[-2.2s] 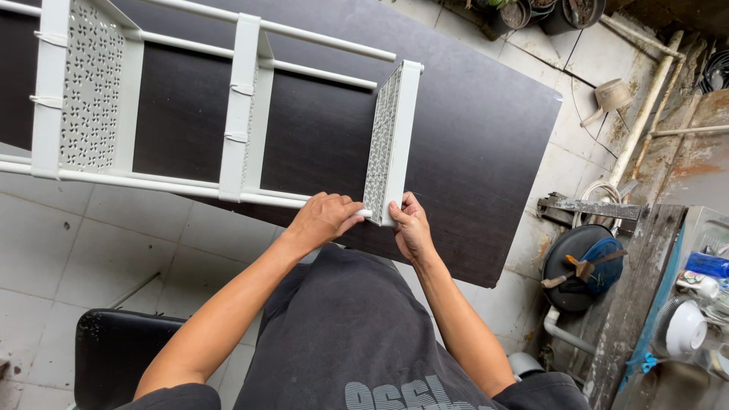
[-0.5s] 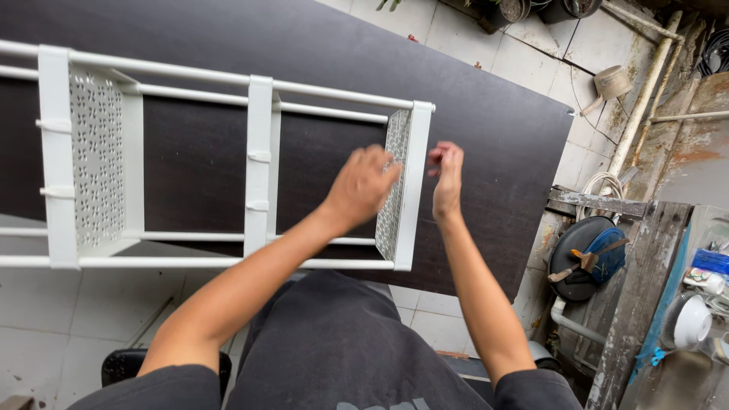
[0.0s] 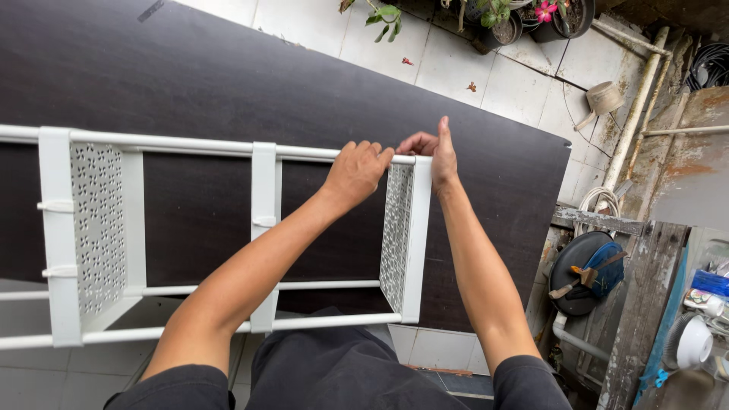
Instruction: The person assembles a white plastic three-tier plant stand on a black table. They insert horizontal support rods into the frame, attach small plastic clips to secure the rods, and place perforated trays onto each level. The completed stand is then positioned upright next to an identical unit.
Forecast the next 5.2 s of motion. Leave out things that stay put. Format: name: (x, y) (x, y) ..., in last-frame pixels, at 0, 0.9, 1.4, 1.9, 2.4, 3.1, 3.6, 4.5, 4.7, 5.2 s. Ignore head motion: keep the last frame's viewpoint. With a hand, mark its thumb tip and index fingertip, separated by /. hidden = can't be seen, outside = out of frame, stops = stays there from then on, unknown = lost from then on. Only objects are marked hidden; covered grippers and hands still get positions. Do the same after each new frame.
small white plastic clip: hidden hidden hidden (415, 245) (437, 264) (516, 301) (454, 312) (442, 285) (445, 286) (451, 254)
left hand: (382, 160)/(384, 158) (389, 158)/(387, 157) (463, 252)/(468, 235) (424, 267)/(401, 250) (426, 259)/(422, 254) (481, 280)/(473, 268) (417, 274)/(411, 264) (400, 259)/(404, 253) (399, 259)/(406, 253) (407, 253)/(411, 245)
right hand: (449, 119)/(408, 146) (434, 118)/(408, 149) (441, 198)/(427, 198) (427, 253)/(422, 241) (437, 258)/(434, 253) (479, 278)/(475, 269) (427, 271)/(420, 257) (413, 249)/(414, 242) stops

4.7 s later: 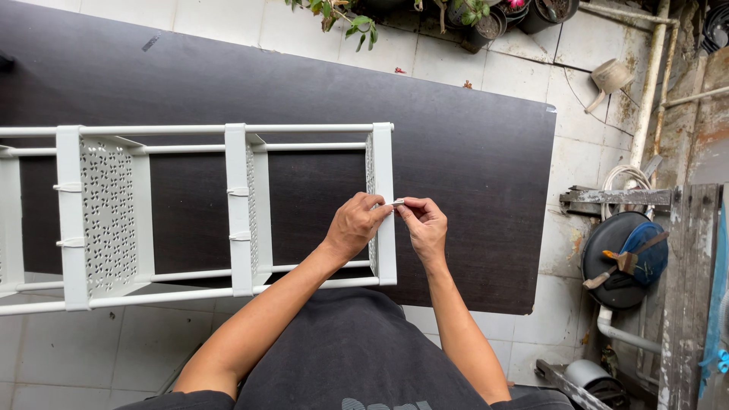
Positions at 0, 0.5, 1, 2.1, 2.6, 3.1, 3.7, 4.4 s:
white plastic tiered stand: (128, 214) (128, 214) (128, 214) (128, 214) (128, 214) (114, 207) (153, 212) (127, 226)
white perforated tray: (382, 199) (382, 199) (382, 199) (382, 199) (382, 199) (373, 197) (422, 154) hidden
small white plastic clip: (398, 203) (397, 168) (430, 149) (438, 240) (469, 276) (528, 356) (528, 356) hidden
left hand: (383, 213)/(389, 206) (389, 206)/(391, 196) (389, 211)/(392, 198) (380, 207)/(374, 202) (374, 215)/(369, 206) (373, 273)/(366, 264) (427, 266)/(419, 257) unknown
right hand: (401, 206)/(402, 201) (403, 205)/(405, 201) (398, 211)/(399, 207) (392, 203)/(386, 201) (385, 224)/(381, 208) (381, 249)/(375, 246) (440, 232)/(429, 207) unknown

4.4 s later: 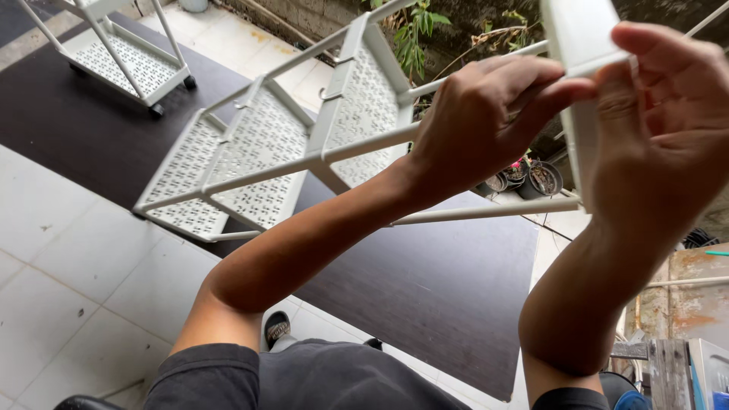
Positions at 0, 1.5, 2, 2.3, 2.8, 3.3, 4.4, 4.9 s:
white plastic tiered stand: (319, 142) outside outside outside outside outside outside outside
white perforated tray: (581, 80) outside outside outside outside outside outside outside
left hand: (579, 107)/(565, 87) outside outside outside outside outside outside outside
right hand: (609, 75)/(620, 50) outside outside outside outside outside outside outside

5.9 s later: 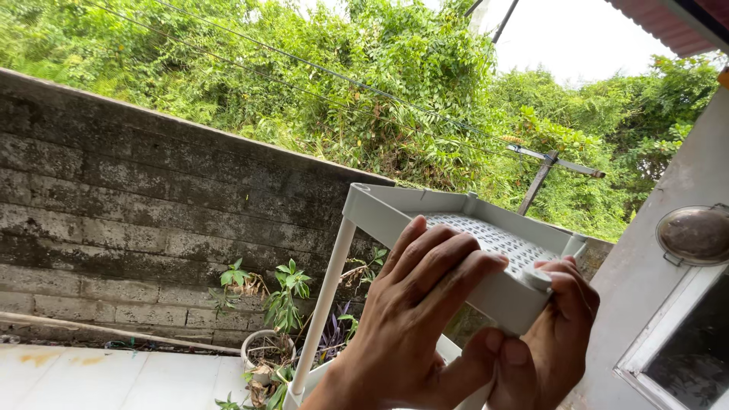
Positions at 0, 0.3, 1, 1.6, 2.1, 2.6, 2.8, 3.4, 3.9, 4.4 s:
white plastic tiered stand: (404, 359) (396, 354) (447, 396) outside outside outside outside outside (458, 403) (445, 373)
white perforated tray: (467, 239) (466, 248) (508, 261) (424, 260) (410, 266) (472, 271) (472, 267) (483, 249) (471, 237) (463, 228)
left hand: (494, 334)/(490, 262) (485, 343)/(485, 277) (455, 327)/(462, 257) (482, 330)/(517, 282) (468, 307)/(486, 276) (505, 324)/(527, 292) (500, 320)/(521, 289) (461, 284)/(486, 254) (462, 285)/(486, 261) (453, 281)/(471, 253)
right hand: (525, 339)/(550, 274) (514, 331)/(529, 294) (462, 335)/(503, 272) (489, 306)/(532, 258) (469, 308)/(484, 250) (504, 322)/(508, 269) (513, 321)/(513, 269) (517, 298)/(531, 261) (487, 283)/(494, 254) (480, 283)/(484, 248)

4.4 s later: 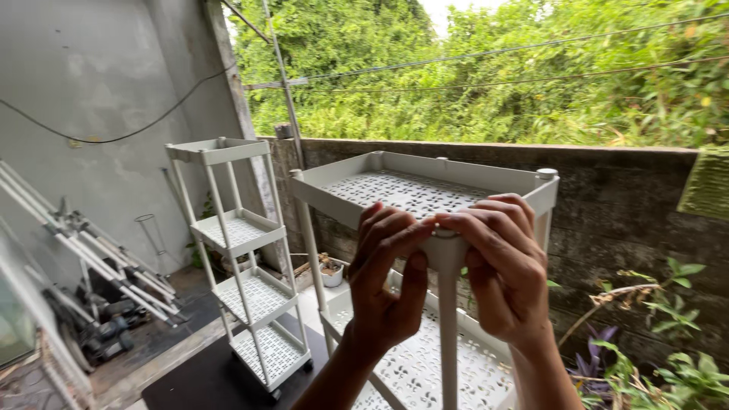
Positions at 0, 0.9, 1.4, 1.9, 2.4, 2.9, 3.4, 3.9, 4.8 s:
white plastic tiered stand: (416, 342) (353, 391) outside outside outside outside outside outside outside
white perforated tray: (421, 196) (372, 225) (353, 257) (330, 295) (295, 300) (277, 302) (372, 294) (347, 287) (391, 297)
left hand: (419, 251)/(430, 220) (429, 277)/(434, 242) (494, 327)/(478, 276) (553, 397)/(531, 317) outside/(531, 349) outside/(508, 368) (352, 254)/(343, 222) (334, 282)/(321, 253) (340, 395)/(311, 354)
right hand: (469, 253)/(448, 213) (490, 261)/(467, 222) (529, 310)/(556, 242) (563, 391)/(624, 309) outside/(642, 351) outside/(621, 349) (511, 394)/(555, 320) (417, 305)/(452, 294) outside/(372, 377)

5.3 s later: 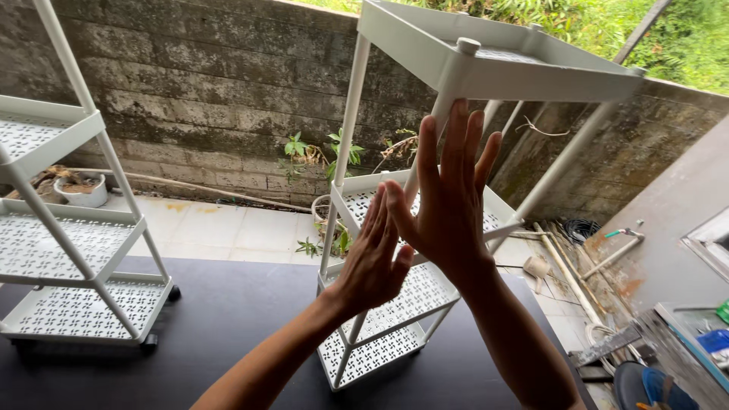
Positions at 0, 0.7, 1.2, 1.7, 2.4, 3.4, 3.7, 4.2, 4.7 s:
white plastic tiered stand: (404, 239) (439, 251) (410, 232) (423, 233) (416, 225) (411, 229) (414, 237) (423, 268) (410, 275)
white perforated tray: (490, 57) (530, 89) (502, 60) (493, 49) (487, 55) (498, 62) (492, 63) (497, 80) (526, 97)
left hand: (403, 243)/(394, 195) (394, 216)/(388, 181) (455, 253)/(461, 218) (479, 238)/(496, 195) (363, 42)/(377, 8) (364, 49)/(385, 17) (362, 62)/(378, 13) (357, 91)/(348, 32) (331, 239)/(323, 213)
right hand: (389, 181)/(432, 123) (521, 228)/(567, 189) (516, 214)/(563, 178) (513, 200)/(576, 158) (612, 116)/(615, 89) (611, 113)/(615, 82) (607, 108)/(612, 79) (601, 126)/(658, 85) (487, 253)/(525, 231)

